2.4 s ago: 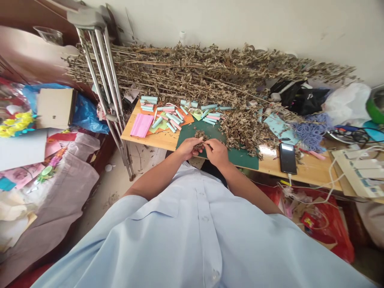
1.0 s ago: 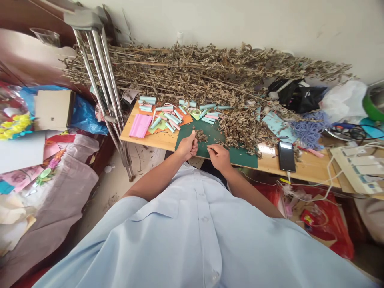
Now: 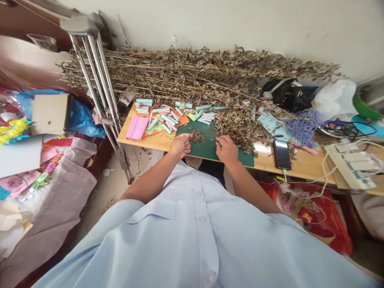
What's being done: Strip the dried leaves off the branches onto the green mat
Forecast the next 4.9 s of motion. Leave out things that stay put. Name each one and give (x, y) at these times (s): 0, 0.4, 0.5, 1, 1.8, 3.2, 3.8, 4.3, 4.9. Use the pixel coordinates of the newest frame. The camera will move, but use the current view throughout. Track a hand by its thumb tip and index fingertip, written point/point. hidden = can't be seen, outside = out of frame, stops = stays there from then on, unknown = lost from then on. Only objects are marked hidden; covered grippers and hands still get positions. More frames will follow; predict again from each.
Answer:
small dried leafy sprig: (188, 141) (187, 141) (187, 141) (187, 141) (189, 139) (191, 137) (196, 142) stops
left hand: (190, 133)/(191, 137) (190, 134)/(190, 138) (190, 134)/(190, 138) (188, 134)/(188, 138) (190, 132)/(191, 136) (188, 124)/(194, 133) (199, 138)/(201, 140) (199, 139)/(198, 140) (199, 141)/(198, 142)
right hand: (218, 143)/(216, 138) (206, 147)/(203, 143) (201, 151)/(198, 146) (216, 144)/(213, 139) (206, 146)/(202, 144) (196, 145)/(195, 137) (199, 142)/(198, 140) (199, 143)/(196, 142) (201, 141)/(202, 139)

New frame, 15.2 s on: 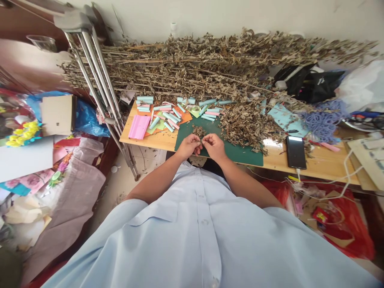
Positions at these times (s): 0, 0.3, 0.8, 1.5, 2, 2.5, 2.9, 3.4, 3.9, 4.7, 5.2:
right hand: (203, 141)/(204, 140) (202, 141)/(203, 140) (202, 141)/(204, 140) (203, 141)/(205, 138) (207, 138)/(210, 137) (206, 140)/(208, 138) (204, 142)/(205, 140) (204, 142)/(205, 139) (203, 153)/(203, 151) (206, 144)/(206, 142) (203, 143)/(203, 138)

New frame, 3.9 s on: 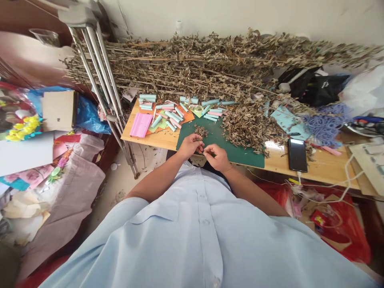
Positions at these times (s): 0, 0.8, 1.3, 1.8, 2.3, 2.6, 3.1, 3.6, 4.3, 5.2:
right hand: (205, 153)/(205, 151) (208, 144)/(208, 143) (205, 143)/(204, 138) (205, 141)/(207, 138) (205, 140)/(207, 137) (204, 141)/(206, 137) (206, 141)/(208, 139) (205, 141)/(207, 139) stops

